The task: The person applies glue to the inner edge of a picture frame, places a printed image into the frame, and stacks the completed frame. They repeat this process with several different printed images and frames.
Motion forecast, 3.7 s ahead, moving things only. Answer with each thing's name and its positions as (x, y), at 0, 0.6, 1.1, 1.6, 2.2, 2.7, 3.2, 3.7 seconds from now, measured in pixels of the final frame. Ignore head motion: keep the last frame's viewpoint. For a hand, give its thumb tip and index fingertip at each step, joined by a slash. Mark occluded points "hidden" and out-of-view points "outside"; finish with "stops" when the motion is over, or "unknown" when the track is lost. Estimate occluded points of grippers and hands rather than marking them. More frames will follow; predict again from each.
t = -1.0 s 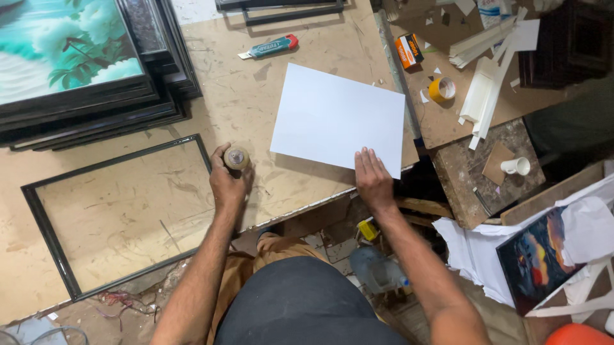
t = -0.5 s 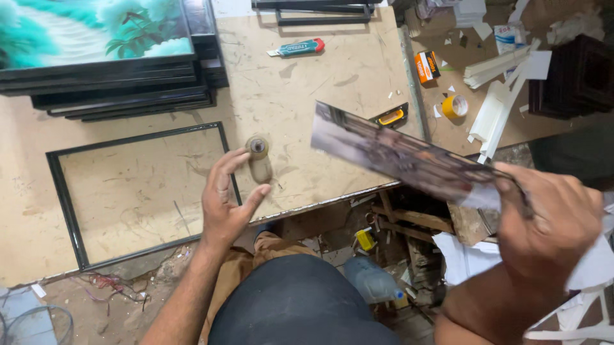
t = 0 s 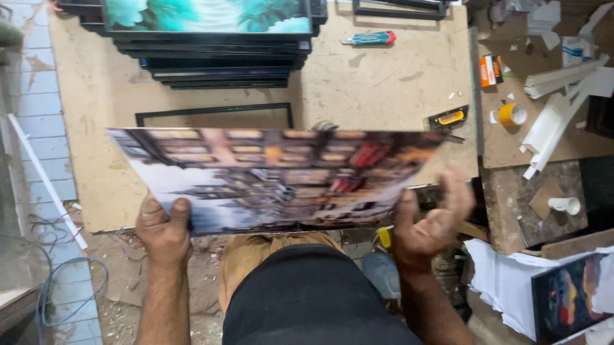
printed city street picture: (283, 180) (214, 169) (220, 162) (221, 161) (222, 158) (216, 159) stops
left hand: (188, 199)/(181, 185) (150, 204)/(137, 182) (167, 194)/(147, 169) (169, 193)/(135, 170) (169, 195)/(144, 167) (184, 139)/(149, 107) (233, 222)/(227, 189) (225, 218)/(222, 192)
right hand: (400, 191)/(431, 170) (290, 198)/(296, 179) (295, 185)/(300, 165) (299, 190)/(309, 168) (287, 180)/(294, 155) (268, 128)/(271, 99) (211, 118)/(211, 85) (217, 138)/(225, 98)

